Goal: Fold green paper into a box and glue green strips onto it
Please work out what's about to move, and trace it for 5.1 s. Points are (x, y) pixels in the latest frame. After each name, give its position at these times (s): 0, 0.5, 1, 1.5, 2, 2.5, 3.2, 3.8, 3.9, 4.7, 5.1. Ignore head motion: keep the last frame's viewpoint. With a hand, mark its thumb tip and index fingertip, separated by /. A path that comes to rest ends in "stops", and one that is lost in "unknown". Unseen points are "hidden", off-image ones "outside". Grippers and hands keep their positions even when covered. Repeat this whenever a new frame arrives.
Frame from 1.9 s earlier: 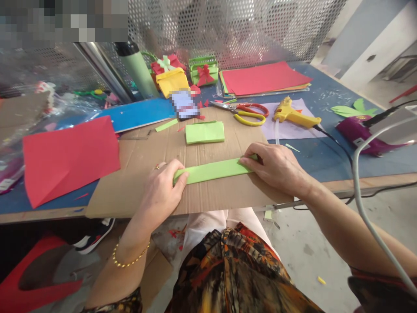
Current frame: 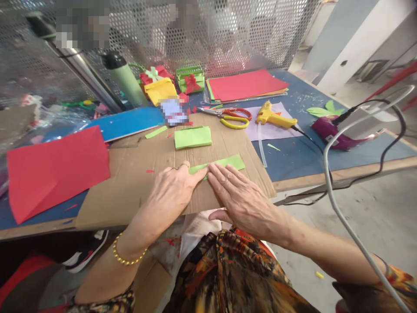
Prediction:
folded green paper strip: (208, 170) (209, 171) (204, 172) (205, 172) (204, 171) (203, 172) (205, 170) (202, 162) (202, 155) (181, 102) (152, 87)
left hand: (191, 178)/(202, 172) (188, 176)/(210, 164) (208, 190)/(210, 180) (208, 196)/(189, 185) (224, 198)/(207, 184) (224, 202)/(204, 177) (193, 213)/(174, 187) (181, 202)/(183, 181) (189, 198)/(193, 187) (188, 100)/(185, 106) (161, 90)/(160, 93)
right hand: (204, 222)/(206, 174) (234, 196)/(245, 165) (212, 212)/(215, 174) (212, 210)/(215, 174) (208, 213)/(214, 174) (217, 212)/(225, 174) (190, 234)/(191, 183) (233, 164)/(232, 173) (234, 159)/(233, 169) (224, 119)/(226, 119) (223, 119)/(225, 109)

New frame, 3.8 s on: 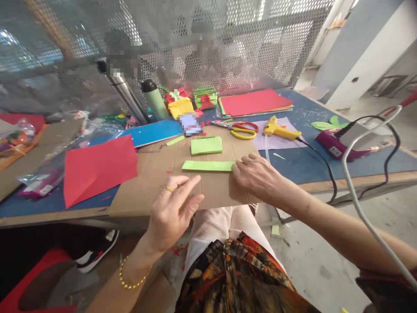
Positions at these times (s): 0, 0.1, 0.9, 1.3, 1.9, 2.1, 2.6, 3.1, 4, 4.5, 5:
folded green paper strip: (214, 166) (214, 160) (199, 117) (178, 105) (153, 103) (151, 105) (150, 106) (155, 107) (172, 109) (177, 108) (178, 109)
red and yellow scissors: (235, 128) (235, 128) (231, 126) (236, 128) (226, 126) (221, 134) (217, 146) (218, 146) (219, 144) (220, 141) (220, 141)
left hand: (198, 194)/(200, 177) (204, 192)/(207, 184) (205, 115)/(202, 119) (185, 107)/(184, 110) (159, 102)/(157, 100) (157, 105)/(154, 99) (156, 104)/(154, 99) (160, 107)/(159, 105) (182, 110)/(178, 107) (192, 116)/(186, 113) (192, 117)/(188, 113)
right hand: (241, 169)/(241, 177) (242, 164)/(241, 173) (234, 130)/(236, 131) (233, 130)/(235, 122) (220, 134)/(221, 129) (217, 151)/(215, 147) (207, 136)/(215, 161) (206, 138)/(218, 160) (209, 131)/(215, 157) (213, 124)/(209, 144) (212, 125)/(212, 147)

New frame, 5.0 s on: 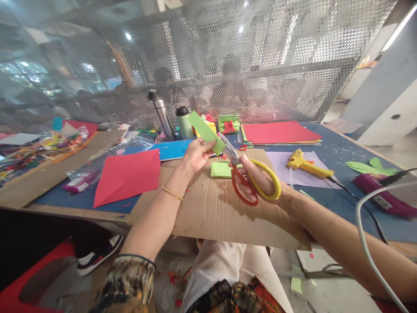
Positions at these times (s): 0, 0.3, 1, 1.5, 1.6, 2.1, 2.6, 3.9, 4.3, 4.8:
folded green paper strip: (207, 133) (209, 134) (209, 134) (210, 133) (208, 134) (209, 135) (211, 137) (218, 140) (213, 140) (216, 146)
left hand: (217, 141)/(214, 137) (219, 142)/(216, 138) (222, 143)/(217, 141) (215, 134)/(214, 137) (216, 136)/(214, 139) (217, 138)/(215, 143) (219, 141)/(217, 144) (226, 145)/(224, 148) (213, 129)/(213, 136) (215, 134)/(214, 139)
right hand: (239, 154)/(235, 174) (240, 154)/(236, 173) (239, 153)/(233, 169) (235, 156)/(237, 173) (235, 156)/(236, 174) (235, 155)/(235, 172) (234, 155)/(237, 173) (236, 155)/(242, 175) (233, 158)/(240, 177) (232, 160)/(236, 176)

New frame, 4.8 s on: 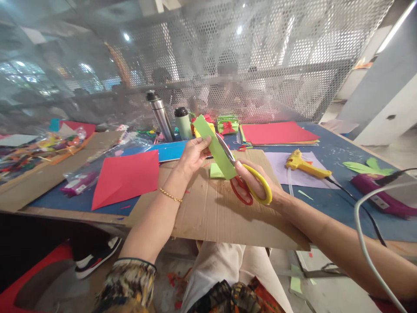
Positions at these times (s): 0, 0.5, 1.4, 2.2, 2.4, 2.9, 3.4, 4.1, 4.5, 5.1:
folded green paper strip: (216, 147) (217, 149) (218, 150) (220, 152) (222, 152) (222, 153) (223, 155) (220, 160) (221, 160) (223, 165)
left hand: (215, 135)/(213, 140) (215, 136)/(215, 141) (218, 137)/(216, 142) (221, 139)/(219, 143) (222, 139)/(220, 144) (223, 140)/(221, 146) (222, 137)/(221, 143) (215, 134)/(214, 139) (217, 134)/(214, 139) (221, 138)/(218, 141)

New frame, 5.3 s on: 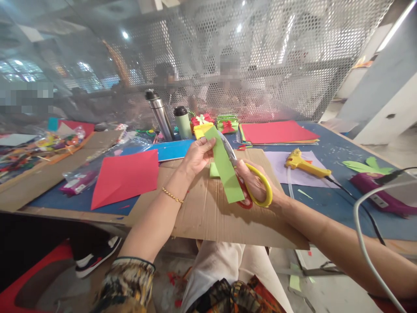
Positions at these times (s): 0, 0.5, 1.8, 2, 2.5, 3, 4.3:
folded green paper strip: (223, 164) (226, 166) (228, 168) (227, 171) (237, 171) (252, 148) (237, 208)
green paper strip: hidden hidden hidden hidden (223, 183) (167, 183) (168, 188)
red and yellow scissors: (244, 174) (245, 173) (265, 153) (265, 160) (270, 166) stops
left hand: (220, 137)/(217, 140) (223, 140)/(220, 144) (228, 141)/(223, 147) (231, 143)/(224, 149) (235, 141)/(224, 153) (193, 164)/(183, 167) (216, 211)/(224, 213)
right hand: (234, 157)/(235, 177) (233, 157)/(238, 176) (261, 155)/(261, 151) (266, 160)/(265, 159) (231, 161)/(247, 171) (249, 152)/(258, 156) (253, 221)/(247, 216)

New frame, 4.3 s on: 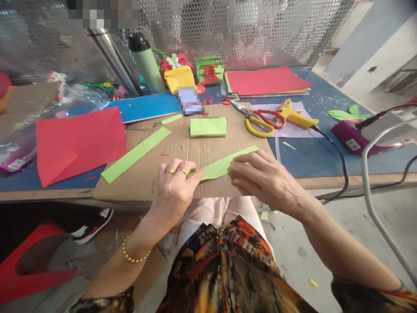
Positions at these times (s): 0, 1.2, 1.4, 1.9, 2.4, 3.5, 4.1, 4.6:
left hand: (198, 172)/(207, 173) (204, 170)/(205, 178) (202, 167)/(203, 174) (201, 165)/(199, 173) (200, 166)/(199, 173) (212, 174)/(234, 165) (212, 173)/(235, 164) (211, 174)/(221, 170)
right hand: (237, 177)/(231, 173) (235, 169)/(236, 176) (239, 162)/(241, 168) (242, 161)/(245, 165) (242, 162)/(245, 165) (272, 151)/(263, 150) (239, 193)/(245, 166) (219, 212)/(226, 167)

